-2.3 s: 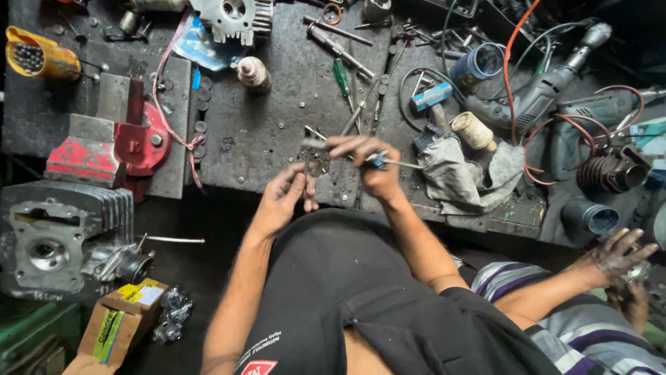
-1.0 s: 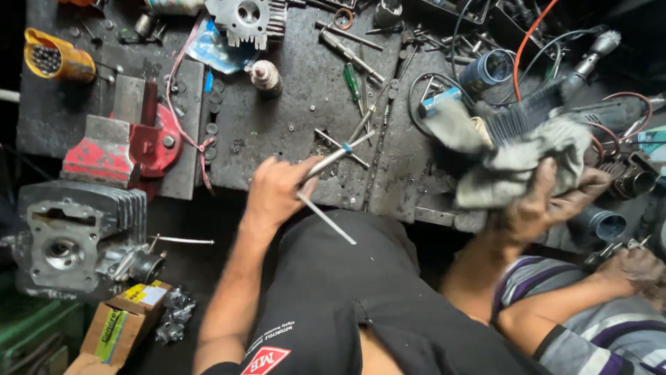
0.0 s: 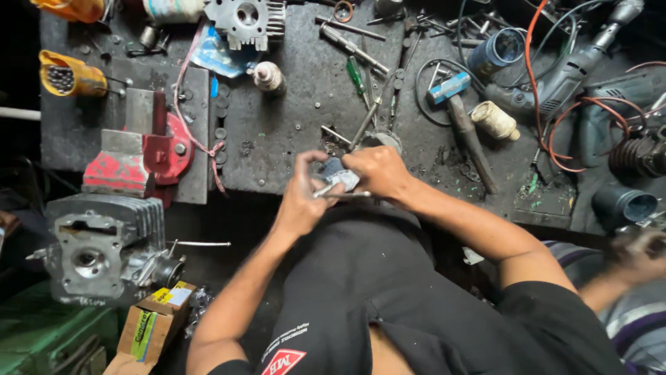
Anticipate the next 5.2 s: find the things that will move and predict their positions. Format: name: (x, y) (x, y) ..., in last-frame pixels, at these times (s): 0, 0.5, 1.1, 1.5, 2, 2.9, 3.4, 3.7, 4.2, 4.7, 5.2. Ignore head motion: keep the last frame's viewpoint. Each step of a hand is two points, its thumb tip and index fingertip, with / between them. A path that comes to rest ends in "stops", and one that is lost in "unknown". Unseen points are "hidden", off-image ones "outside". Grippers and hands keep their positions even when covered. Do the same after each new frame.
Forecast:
steel cutter holder shaft with short pilot: (331, 189) (317, 228) (331, 178) (335, 174) (329, 170) (328, 171) (324, 168) (325, 168) (325, 166) (339, 173) (345, 180)
long thin steel rod: (341, 195) (310, 216) (315, 182) (303, 158) (297, 159) (286, 157) (287, 150) (288, 150) (283, 151) (312, 158) (315, 171)
pale grey and dark blue rag: (349, 172) (362, 244) (369, 155) (499, 67) (611, 260) stops
left hand: (337, 186)/(320, 155) (325, 240)/(328, 234) (343, 165)/(329, 173) (316, 140)/(310, 156) (307, 131)/(304, 155) (294, 131)/(296, 156) (297, 123)/(294, 150) (297, 123)/(294, 148) (293, 125)/(291, 150) (323, 137)/(313, 157) (328, 146)/(341, 146)
right hand: (353, 187)/(352, 168) (354, 270)/(321, 264) (383, 177)/(357, 150) (470, 110)/(507, 68) (364, 196)/(353, 177) (361, 193)/(342, 177) (356, 186)/(349, 170) (356, 177)/(342, 181) (357, 186)/(364, 157) (379, 164)/(376, 156) (347, 184)/(350, 178)

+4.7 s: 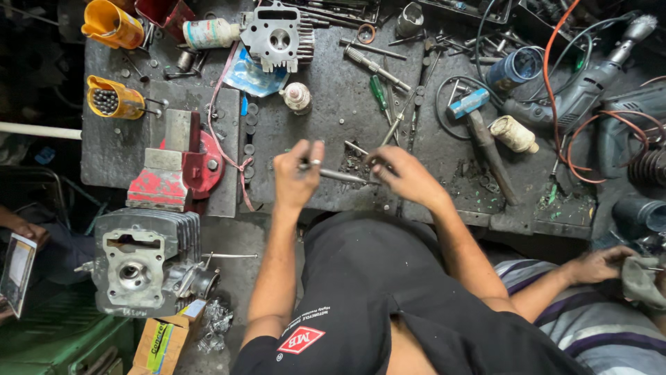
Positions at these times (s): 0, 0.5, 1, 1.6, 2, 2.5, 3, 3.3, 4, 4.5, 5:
steel cutter holder shaft with short pilot: (338, 176) (342, 183) (342, 83) (341, 74) stops
long thin steel rod: (309, 165) (303, 178) (305, 148) (302, 184) (323, 162) (325, 151) (369, 125) (383, 61) (374, 93) stops
steel cutter holder shaft with long pilot: (393, 128) (393, 128) (393, 128) (373, 130) (371, 141) (421, 131) (448, 131) (443, 126) (379, 159) (387, 157) (488, 108)
short thin steel rod: (364, 152) (364, 152) (364, 152) (365, 147) (365, 144) (409, 136) (429, 123) (415, 125) (350, 170) (364, 151) (364, 131)
left hand: (319, 143)/(310, 163) (324, 152)/(338, 151) (322, 156)/(323, 137) (317, 169)/(314, 151) (339, 166)/(341, 151) (337, 162)/(337, 143) (350, 138)/(355, 116) (359, 92)/(364, 59) (348, 166)/(361, 175) (368, 148)/(371, 152) (345, 139)/(348, 142)
right hand: (374, 168)/(371, 160) (343, 190)/(346, 184) (346, 96)/(352, 92) (401, 142)/(388, 132) (398, 150)/(393, 137) (434, 143)/(436, 132) (431, 142)/(436, 131) (419, 144)/(424, 133) (376, 172)/(369, 155) (377, 178)/(385, 169) (462, 117)/(464, 125)

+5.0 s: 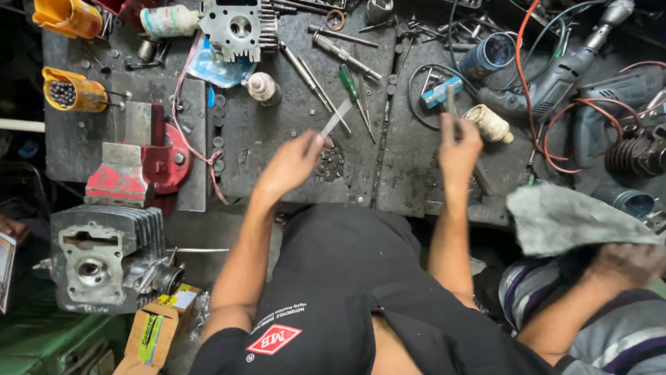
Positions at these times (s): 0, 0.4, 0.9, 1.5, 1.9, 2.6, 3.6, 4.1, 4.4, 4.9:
long thin steel rod: (324, 94) (325, 80) (358, 107) (347, 133) (320, 162) (283, 224) (306, 180) (179, 300) outside outside
steel cutter holder shaft with long pilot: (452, 107) (421, 117) (395, 119) (378, 122) (343, 172) (280, 207) (340, 156) (228, 273) (200, 371) outside
short thin steel rod: (329, 127) (341, 17) stops
left hand: (324, 133)/(329, 136) (328, 129)/(343, 111) (308, 129)/(302, 127) (339, 165)/(331, 159) (343, 152)/(337, 146) (266, 206)/(287, 210) (335, 176)/(334, 176) (272, 254)/(274, 246) (250, 330)/(252, 320) (214, 357)/(220, 349)
right hand: (444, 114)/(446, 122) (416, 131)/(413, 140) (398, 129)/(388, 140) (385, 135)/(378, 143) (348, 184)/(351, 181) (316, 150)/(294, 132) (474, 118)/(479, 109) (277, 235)/(273, 228) (244, 311)/(256, 305) (211, 334)/(213, 322)

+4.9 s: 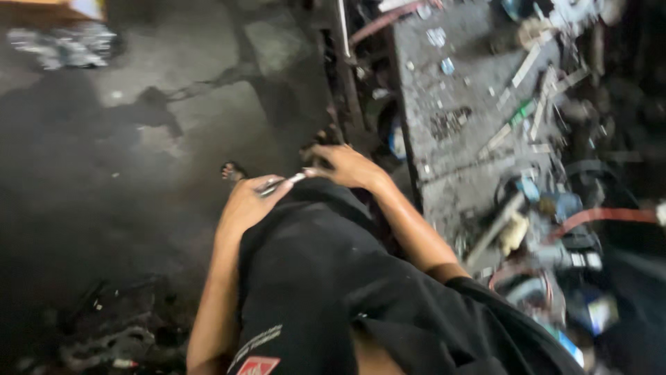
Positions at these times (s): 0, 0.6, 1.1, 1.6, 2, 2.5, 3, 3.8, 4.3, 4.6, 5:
long thin steel rod: (283, 180) (230, 152) (210, 177) (222, 170) (211, 174) (246, 186) (243, 188) (173, 186) (168, 169) (192, 185) (203, 132)
steel cutter holder shaft with long pilot: (283, 183) (256, 132) (241, 162) (245, 140) (233, 142) (254, 175) hidden hidden (201, 174) (214, 161) (227, 149)
dirty dark grey rag: hidden (399, 93) (395, 91) (418, 86) (448, 127) (308, 121) (253, 186) (227, 194) (231, 182) (247, 190) (249, 168)
left hand: (288, 184)/(283, 180) (249, 137)/(257, 142) (235, 165)/(238, 173) (238, 149)/(245, 154) (226, 153)/(236, 155) (252, 184)/(247, 180) (247, 193)/(251, 179) (188, 193)/(176, 178) (165, 170)/(142, 160) (193, 189)/(185, 174) (204, 140)/(207, 145)
right hand: (309, 169)/(308, 158) (352, 159)/(356, 151) (396, 95)/(407, 87) (429, 106)/(453, 99) (499, 128)/(511, 120) (330, 122)/(335, 103) (276, 169)/(281, 173) (231, 185)/(223, 180) (227, 168)/(224, 164) (244, 185)/(238, 182) (240, 154)/(248, 157)

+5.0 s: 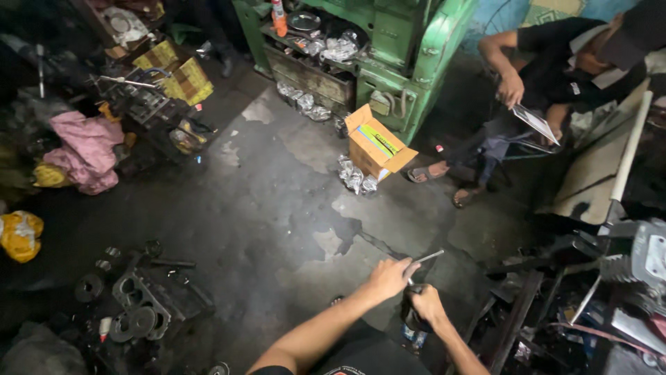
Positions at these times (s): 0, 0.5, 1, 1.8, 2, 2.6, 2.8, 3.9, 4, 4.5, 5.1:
long thin steel rod: (418, 261) (403, 276) (439, 296) (394, 326) (385, 332) hidden hidden hidden hidden hidden hidden
steel cutter holder shaft with long pilot: (410, 281) (408, 287) (425, 308) (407, 318) (406, 334) (403, 326) (399, 314) (395, 308) (401, 307) (418, 318) (444, 340)
dirty dark grey rag: (415, 312) (421, 329) (413, 349) outside hidden hidden hidden hidden hidden hidden hidden
blue and white plastic packet: (413, 336) (413, 336) (413, 336) (413, 336) (413, 336) (413, 336) (474, 301) (457, 326) (469, 361) outside hidden
left hand: (415, 266)/(407, 267) (419, 273)/(423, 250) (435, 295)/(437, 290) (402, 327)/(391, 316) (397, 348)/(394, 332) (393, 333)/(387, 329) (392, 320)/(383, 316) (386, 313)/(381, 312) (388, 311)/(383, 310) (413, 322)/(403, 320) (436, 344)/(430, 343)
right hand: (408, 290)/(406, 297) (408, 307)/(406, 304) (416, 312)/(413, 305) outside outside (454, 373)/(446, 368) (458, 301)/(459, 297) (477, 319)/(478, 316) (494, 358)/(490, 353) outside outside

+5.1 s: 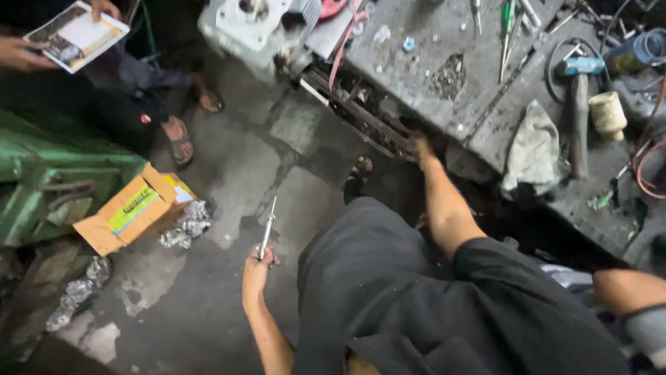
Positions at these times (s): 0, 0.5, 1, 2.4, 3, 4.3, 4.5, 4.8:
long thin steel rod: hidden hidden hidden (304, 138) (306, 124) (195, 194) (188, 206) (183, 212)
small blue cutter head: (409, 44) (409, 44) (440, 68) (385, 60) (385, 60) (385, 60) (385, 60) hidden
steel cutter holder shaft with long pilot: (266, 234) (334, 177) (315, 126) (338, 114) (325, 128) (243, 177) (236, 185) (236, 184)
left hand: (269, 244)/(273, 246) (330, 193)/(333, 187) (317, 141)/(319, 123) (339, 124)/(332, 109) (320, 99)/(315, 100) (179, 162)/(190, 179) (166, 176)/(182, 196) (160, 184)/(180, 201)
right hand: (402, 130)/(400, 128) (377, 140)/(372, 139) (438, 72)/(448, 66) (421, 58)/(421, 38) (354, 121)/(340, 148) (280, 161)/(272, 176) (272, 173)/(267, 167) (275, 178)/(267, 162)

